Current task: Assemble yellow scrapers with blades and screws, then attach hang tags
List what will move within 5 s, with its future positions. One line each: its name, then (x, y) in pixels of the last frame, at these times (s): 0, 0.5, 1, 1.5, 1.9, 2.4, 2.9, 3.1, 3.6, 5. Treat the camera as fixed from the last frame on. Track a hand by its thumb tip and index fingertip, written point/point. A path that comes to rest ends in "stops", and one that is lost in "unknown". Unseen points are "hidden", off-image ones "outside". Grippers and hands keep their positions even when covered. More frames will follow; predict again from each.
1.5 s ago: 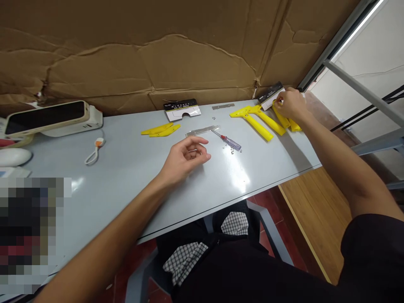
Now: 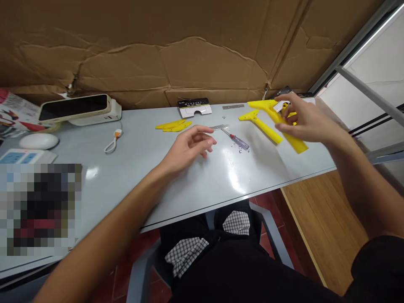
yellow scraper handle: (283, 126) (197, 166) (207, 165) (201, 176) (211, 173) (212, 172) (212, 172) (212, 170) (213, 171) (214, 166)
small screwdriver with clear and red handle: (236, 140) (236, 140) hidden hidden hidden hidden hidden hidden (235, 138) (243, 125)
left hand: (219, 142)/(213, 134) (192, 140)/(189, 131) (200, 156)/(200, 144) (197, 155)/(200, 145) (196, 154)/(198, 143) (196, 152)/(197, 143) (192, 151)/(197, 143) (192, 151)/(197, 144) (193, 151)/(197, 143) (166, 132)/(166, 123)
right hand: (275, 128)/(272, 104) (198, 160)/(186, 155) (204, 147)/(201, 137) (207, 154)/(207, 149) (213, 149)/(209, 147) (219, 148)/(209, 145) (218, 150)/(209, 146) (218, 150)/(209, 146) (229, 134)/(226, 127) (242, 128)/(242, 126)

